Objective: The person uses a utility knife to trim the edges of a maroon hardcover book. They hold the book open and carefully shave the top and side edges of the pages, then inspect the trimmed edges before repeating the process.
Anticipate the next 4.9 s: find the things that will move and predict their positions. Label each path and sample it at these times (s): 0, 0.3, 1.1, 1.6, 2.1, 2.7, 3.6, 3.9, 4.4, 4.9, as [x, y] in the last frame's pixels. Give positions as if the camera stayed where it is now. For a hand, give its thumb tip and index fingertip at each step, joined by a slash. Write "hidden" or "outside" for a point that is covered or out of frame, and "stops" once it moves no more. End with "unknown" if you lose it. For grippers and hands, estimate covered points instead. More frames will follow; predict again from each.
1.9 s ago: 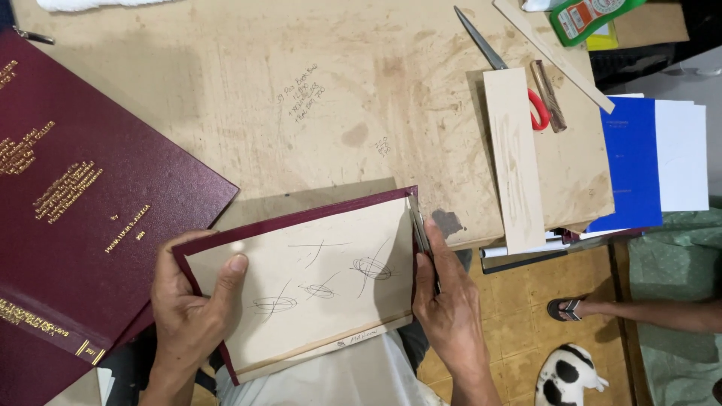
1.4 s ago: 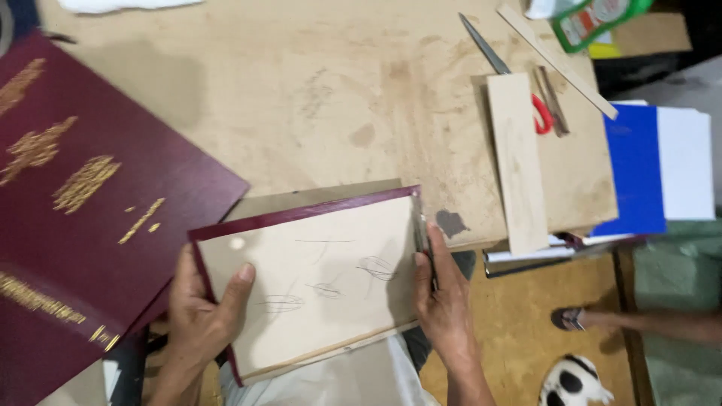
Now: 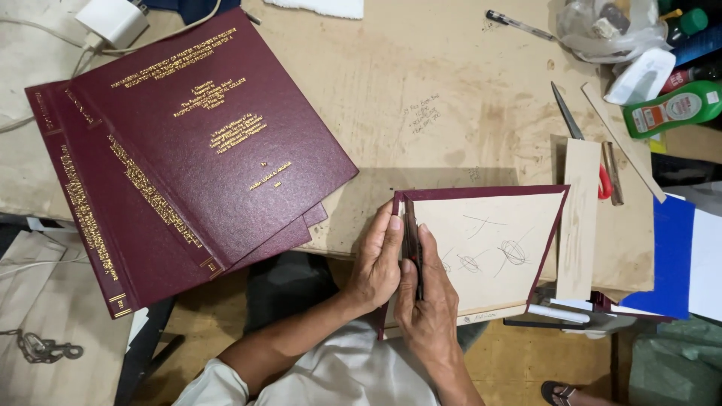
maroon hardcover book with scribbled cream inner board: [474, 255] [472, 255] [470, 255] [439, 203] [435, 219] [450, 204] [445, 202] stops
utility knife with dark handle: [413, 248] [412, 248] [407, 251] [462, 265] [467, 296] [413, 300] [398, 292] stops
left hand: [394, 220]/[408, 197] [395, 223]/[404, 197] [392, 225]/[405, 197] [367, 228]/[358, 198] [365, 293]/[369, 296] [365, 285]/[372, 264] [366, 280]/[376, 259] stops
right hand: [410, 268]/[425, 233] [409, 269]/[422, 231] [403, 279]/[415, 235] [455, 288]/[469, 247] [462, 303]/[462, 269] [400, 308]/[391, 287] [394, 300]/[376, 278] stops

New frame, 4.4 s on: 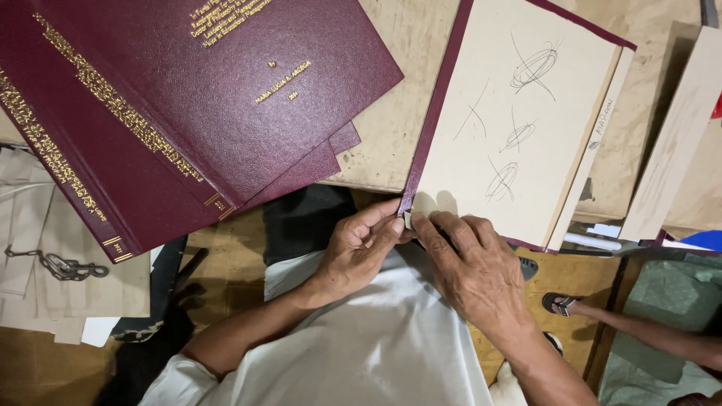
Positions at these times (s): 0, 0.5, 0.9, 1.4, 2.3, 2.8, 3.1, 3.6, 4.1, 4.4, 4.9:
right hand: [436, 241]/[415, 218] [438, 243]/[414, 218] [436, 243]/[411, 216] [437, 242]/[413, 218] [437, 244]/[416, 218] [438, 239]/[413, 214] [440, 237]/[409, 203] [434, 243]/[416, 214] [435, 238]/[413, 210] stops

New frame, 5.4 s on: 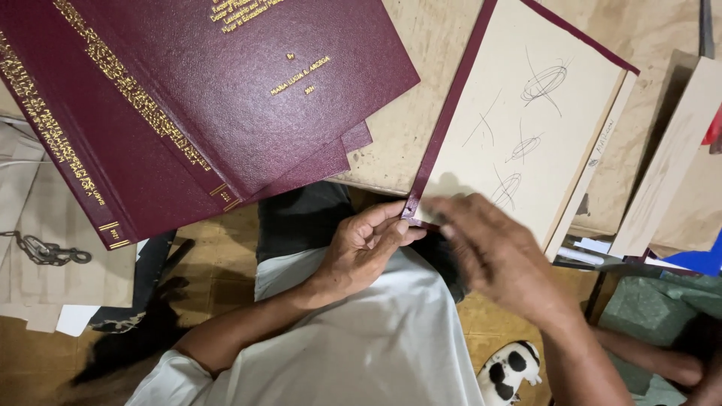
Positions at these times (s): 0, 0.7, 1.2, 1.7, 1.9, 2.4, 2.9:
maroon hardcover book with scribbled cream inner board: [523, 133] [525, 136] [521, 135] [522, 135] [523, 134] [544, 142] [428, 55]
utility knife with dark handle: hidden [562, 167] [562, 167] [562, 167] [557, 163] [685, 185] [616, 267]
left hand: [402, 229]/[413, 204] [408, 228]/[410, 205] [407, 227]/[411, 208] [409, 228]/[412, 207] [423, 213]/[412, 219] [421, 228]/[422, 242] outside
right hand: [447, 235]/[426, 206] [416, 223]/[415, 207] [424, 201]/[422, 208] [447, 195]/[442, 204] [532, 164]/[558, 134] [682, 188]/[709, 154] [645, 264]/[651, 222]

